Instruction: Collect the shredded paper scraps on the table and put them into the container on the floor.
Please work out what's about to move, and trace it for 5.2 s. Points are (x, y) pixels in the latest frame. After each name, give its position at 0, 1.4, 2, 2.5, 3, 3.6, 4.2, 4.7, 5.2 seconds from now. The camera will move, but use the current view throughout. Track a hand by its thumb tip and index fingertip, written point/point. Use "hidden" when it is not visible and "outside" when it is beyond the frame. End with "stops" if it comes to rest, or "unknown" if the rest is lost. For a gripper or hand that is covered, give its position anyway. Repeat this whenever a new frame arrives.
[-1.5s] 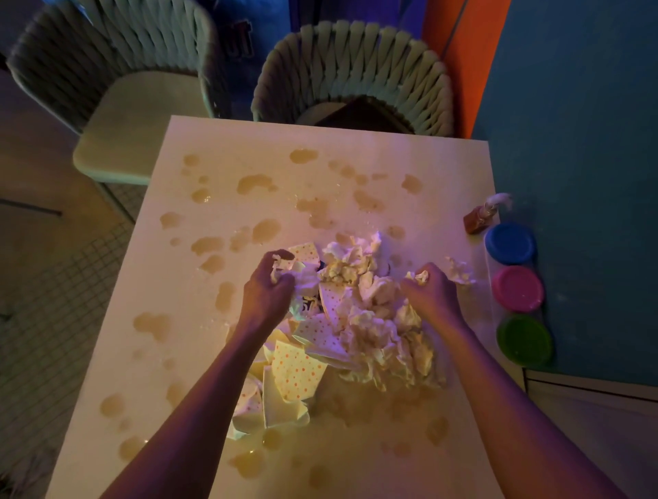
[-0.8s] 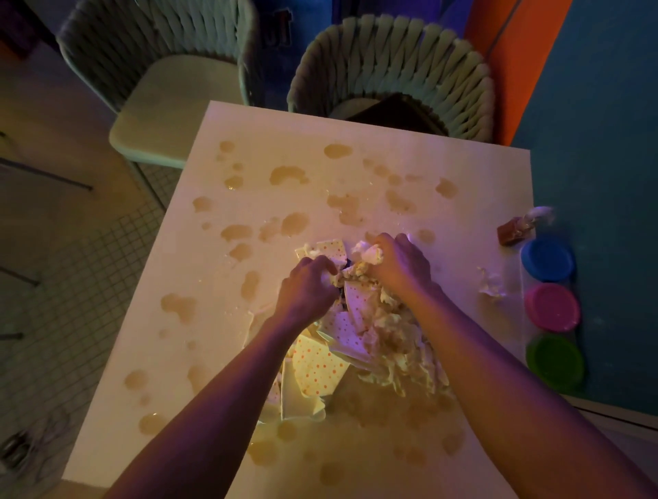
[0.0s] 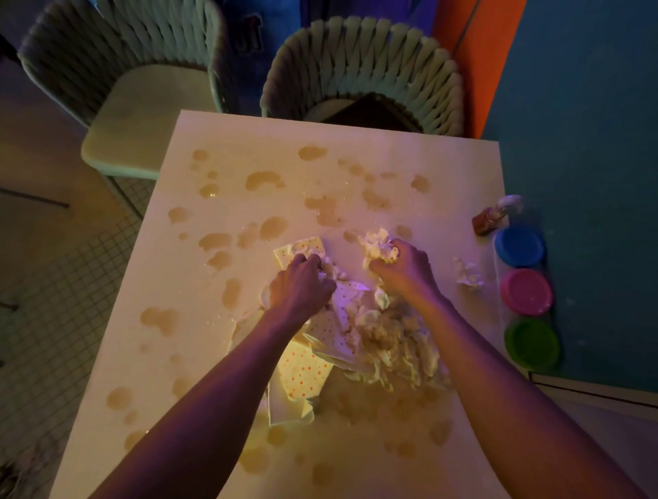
wad of crumpled white paper scraps: (327, 270) (388, 285) (446, 378) outside outside outside outside outside outside
bunch of shredded white paper: (378, 248) (472, 307) (508, 446) outside outside outside outside outside outside
left hand: (326, 280)/(321, 269) (394, 291)/(398, 290) (456, 394)/(456, 381) outside outside outside outside outside outside
right hand: (373, 260)/(379, 255) (455, 310)/(454, 308) (505, 422)/(504, 424) outside outside outside outside outside outside

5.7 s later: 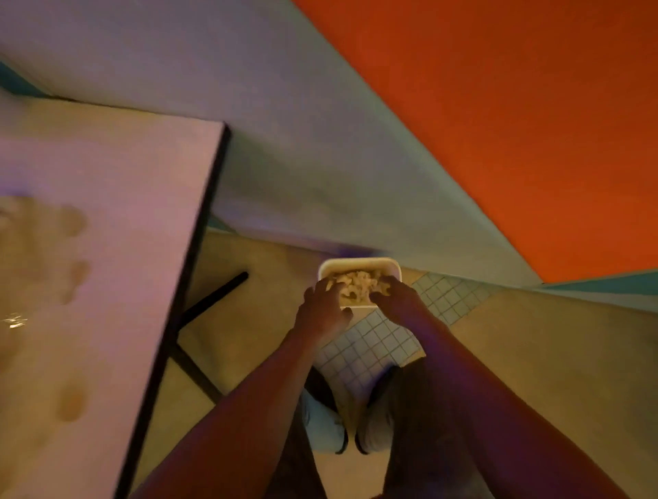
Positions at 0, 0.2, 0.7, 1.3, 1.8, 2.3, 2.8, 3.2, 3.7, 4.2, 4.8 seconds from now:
left hand: (350, 308)/(344, 281) (342, 314)/(333, 275) (92, 318)/(62, 241) outside outside outside outside outside outside outside outside
right hand: (373, 291)/(381, 277) (359, 297)/(363, 279) (151, 244)/(174, 191) outside outside outside outside outside outside outside outside

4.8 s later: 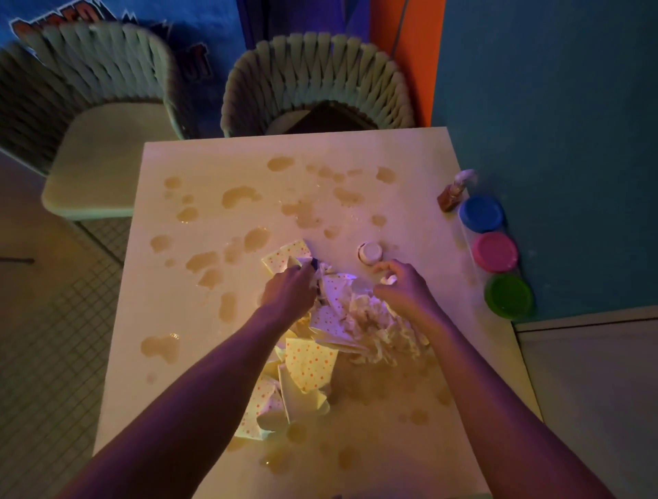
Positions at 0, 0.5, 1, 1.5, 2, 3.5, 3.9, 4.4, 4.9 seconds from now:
small wad of white paper scraps: (304, 263) (308, 269) (285, 274) (289, 273) hidden hidden hidden (344, 286) (353, 303)
clump of shredded white tissue: (389, 280) (354, 300) (351, 292) (373, 298) (384, 308) (363, 314) (367, 312) (410, 318) (444, 353)
left hand: (313, 286)/(315, 265) (308, 276)/(304, 268) (283, 279)/(288, 271) (302, 276)/(297, 292) (298, 310)/(308, 298) (313, 274)/(315, 269) (315, 277)/(316, 273) (346, 290)/(356, 292) (384, 350)/(373, 332)
right hand: (375, 289)/(372, 274) (353, 307)/(349, 269) (351, 297)/(349, 283) (374, 278)/(376, 281) (380, 299)/(390, 296) (366, 312)/(365, 299) (368, 318)/(366, 305) (411, 292)/(410, 286) (457, 330)/(452, 329)

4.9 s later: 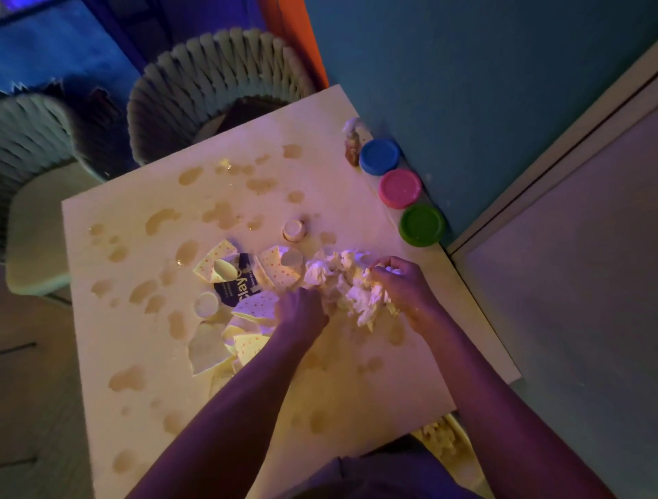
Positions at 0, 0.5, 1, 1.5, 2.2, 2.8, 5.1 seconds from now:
small wad of white paper scraps: (285, 281) (301, 294) hidden hidden hidden (341, 338) (439, 434)
clump of shredded white tissue: (370, 297) (369, 331) (354, 373) (352, 397) (366, 406) (433, 471) (441, 438)
left hand: (324, 314)/(312, 302) (298, 302)/(301, 291) (324, 318)/(319, 296) (330, 317)/(317, 300) (325, 311)/(307, 290) (338, 347)/(348, 340) (435, 437)/(446, 427)
right hand: (369, 273)/(368, 274) (364, 306)/(364, 305) (349, 350)/(356, 351) (359, 377)/(366, 376) (378, 389)/(387, 390) (445, 449)/(457, 459) (460, 436)/(454, 444)

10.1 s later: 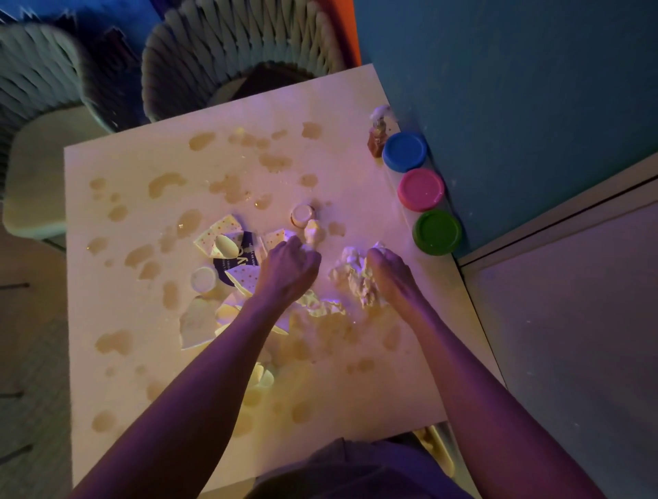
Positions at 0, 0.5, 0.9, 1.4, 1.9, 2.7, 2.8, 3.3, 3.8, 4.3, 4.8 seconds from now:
handful of torn white paper: (311, 236) (331, 310) (335, 295) (346, 255) (352, 265) (330, 312) (335, 322) (396, 403) outside outside outside
handful of crumpled white paper strips: (357, 273) (362, 279) (360, 275) (381, 284) (404, 285) (381, 349) (382, 364) (428, 458) outside outside outside
left hand: (311, 252)/(300, 261) (332, 298)/(318, 284) (335, 308)/(327, 296) (352, 263)/(332, 248) (347, 274)/(350, 255) (348, 316)/(337, 311) (351, 326)/(341, 322) (394, 404)/(397, 398) outside outside outside
right hand: (376, 253)/(371, 269) (373, 279)/(379, 285) (355, 297)/(371, 268) (375, 286)/(382, 289) (396, 283)/(406, 292) (379, 319)/(371, 330) (376, 323)/(373, 343) (427, 409)/(428, 430) outside outside outside

